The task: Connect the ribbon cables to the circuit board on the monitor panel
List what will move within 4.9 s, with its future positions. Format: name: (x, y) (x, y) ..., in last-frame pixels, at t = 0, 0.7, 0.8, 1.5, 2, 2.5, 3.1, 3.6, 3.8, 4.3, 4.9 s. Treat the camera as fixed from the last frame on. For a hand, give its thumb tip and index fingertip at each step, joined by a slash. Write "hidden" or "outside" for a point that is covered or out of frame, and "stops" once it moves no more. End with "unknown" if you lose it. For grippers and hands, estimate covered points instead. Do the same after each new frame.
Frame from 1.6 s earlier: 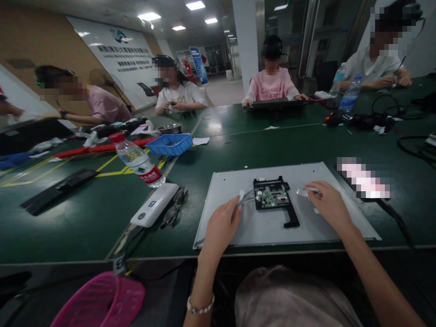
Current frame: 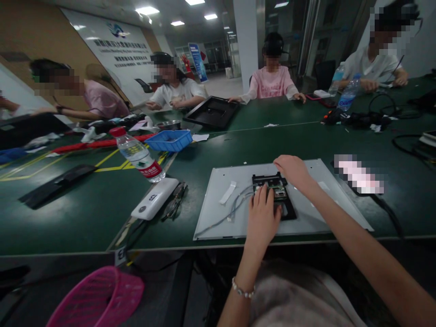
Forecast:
short white ribbon strip: hidden (300, 188) (300, 188) hidden hidden (298, 186) (298, 188) (292, 192) stops
small white ribbon tab: (278, 168) (287, 171) (287, 172) (279, 174) (273, 175) stops
left hand: (278, 207)/(274, 191) (279, 207)/(275, 191) (279, 207)/(275, 191) (278, 207)/(275, 191) (278, 208)/(275, 192) (279, 208)/(275, 192) (279, 208)/(275, 192) (278, 208)/(276, 191) (287, 209)/(286, 192) (293, 207)/(292, 195) (265, 192)/(266, 181)
right hand: (277, 165)/(276, 168) (290, 170)/(289, 170) (290, 169)/(289, 172) (274, 175)/(273, 178) (278, 173)/(274, 172) (300, 186)/(298, 182) (301, 188)/(298, 185) (292, 189)/(290, 190) (291, 190)/(288, 190) (291, 191)/(286, 189) (295, 186)/(290, 186)

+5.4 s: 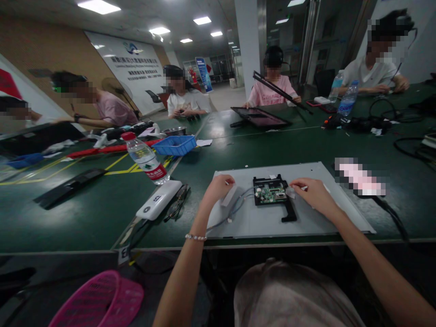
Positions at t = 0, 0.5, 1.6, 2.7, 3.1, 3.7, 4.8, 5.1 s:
long white tape strip: (229, 195) (237, 194) (240, 204) (238, 195) (234, 192) stops
short white ribbon strip: (290, 192) (290, 192) (291, 194) (294, 191) (299, 190) stops
left hand: (232, 185)/(236, 185) (236, 186)/(237, 187) (240, 207)/(243, 195) (234, 208)/(239, 204) (236, 201)/(235, 205) (276, 177)/(274, 176) (273, 188)/(267, 177) (272, 201)/(261, 185)
right hand: (295, 188)/(290, 188) (290, 186)/(282, 185) (241, 251)/(239, 222) (299, 190)/(293, 188) (304, 188)/(299, 183) (303, 189)/(297, 186) (302, 190)/(296, 186) (297, 187)/(291, 183)

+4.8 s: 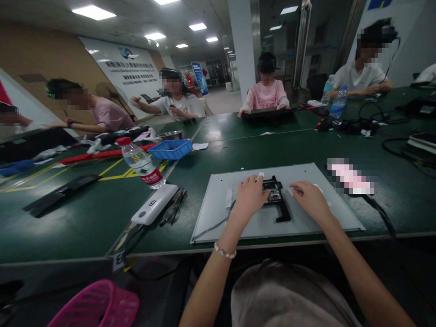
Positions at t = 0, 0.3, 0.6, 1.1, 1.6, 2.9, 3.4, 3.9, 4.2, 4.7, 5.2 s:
short white ribbon strip: (292, 191) (292, 189) hidden hidden hidden (289, 190) (284, 194) (283, 191) (284, 191) (284, 193) (284, 195)
left hand: (267, 189)/(262, 179) (267, 203)/(256, 187) (267, 203)/(257, 189) (261, 202)/(259, 190) (261, 202)/(259, 191) (270, 207)/(275, 195) (270, 208)/(275, 196) (281, 208)/(284, 195) (283, 208)/(284, 195) (228, 189)/(232, 178) (229, 184)/(229, 186)
right hand: (296, 191)/(290, 187) (291, 189)/(285, 184) (275, 179)/(270, 174) (267, 178)/(266, 176) (264, 175)/(265, 177) (292, 192)/(289, 187) (285, 192)/(281, 192) (284, 194)/(279, 186) (285, 192)/(281, 185) (280, 214)/(272, 206) (278, 212)/(272, 205)

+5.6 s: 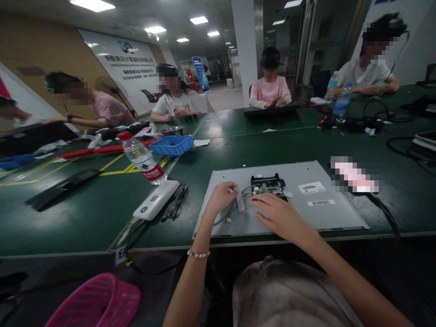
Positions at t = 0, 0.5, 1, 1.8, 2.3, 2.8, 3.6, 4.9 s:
long white tape strip: (240, 200) (239, 199) (240, 201) (238, 194) (229, 192) stops
left hand: (237, 192)/(239, 189) (238, 202)/(242, 194) (241, 205)/(243, 193) (236, 207)/(240, 205) (227, 205)/(231, 205) (232, 201)/(233, 198) (270, 205)/(268, 190) (269, 205)/(268, 191)
right hand: (258, 213)/(250, 205) (240, 236)/(236, 216) (259, 228)/(250, 211) (290, 195)/(286, 191) (299, 190)/(296, 185) (271, 177)/(268, 173) (268, 171)/(265, 172) (269, 170)/(269, 172)

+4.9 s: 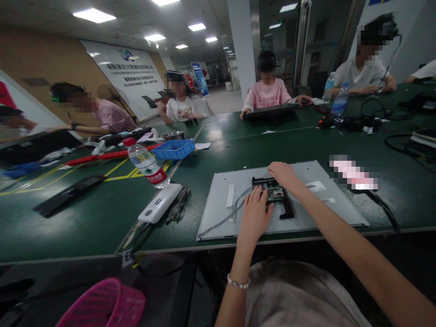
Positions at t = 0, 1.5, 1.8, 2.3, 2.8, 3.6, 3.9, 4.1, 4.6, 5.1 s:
long white tape strip: (230, 195) (230, 195) (230, 195) (230, 195) (230, 195) (230, 195) (230, 195) (231, 195) (239, 202) (239, 200)
right hand: (269, 171)/(270, 173) (296, 191)/(292, 191) (290, 191)/(285, 191) (287, 187)/(285, 187) (287, 190)/(283, 190) (293, 188)/(287, 184) (293, 188)/(287, 185) (293, 188)/(287, 186) (274, 197)/(265, 193) (242, 234)/(238, 217)

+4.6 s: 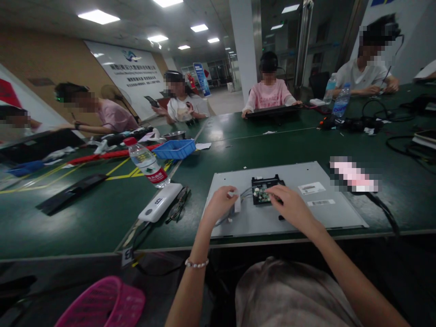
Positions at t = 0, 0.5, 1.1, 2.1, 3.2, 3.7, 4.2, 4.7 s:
long white tape strip: (238, 203) (238, 200) (238, 200) (235, 195) (226, 198) stops
left hand: (236, 195)/(238, 191) (236, 207)/(241, 197) (237, 209)/(241, 197) (237, 212)/(240, 202) (229, 205)/(230, 199) (276, 206)/(272, 191) stops
right hand: (273, 198)/(264, 194) (241, 235)/(236, 217) (243, 235)/(238, 219) (290, 196)/(285, 190) (291, 197)/(287, 192) (293, 194)/(289, 189) (273, 181)/(267, 178) (264, 175)/(265, 179)

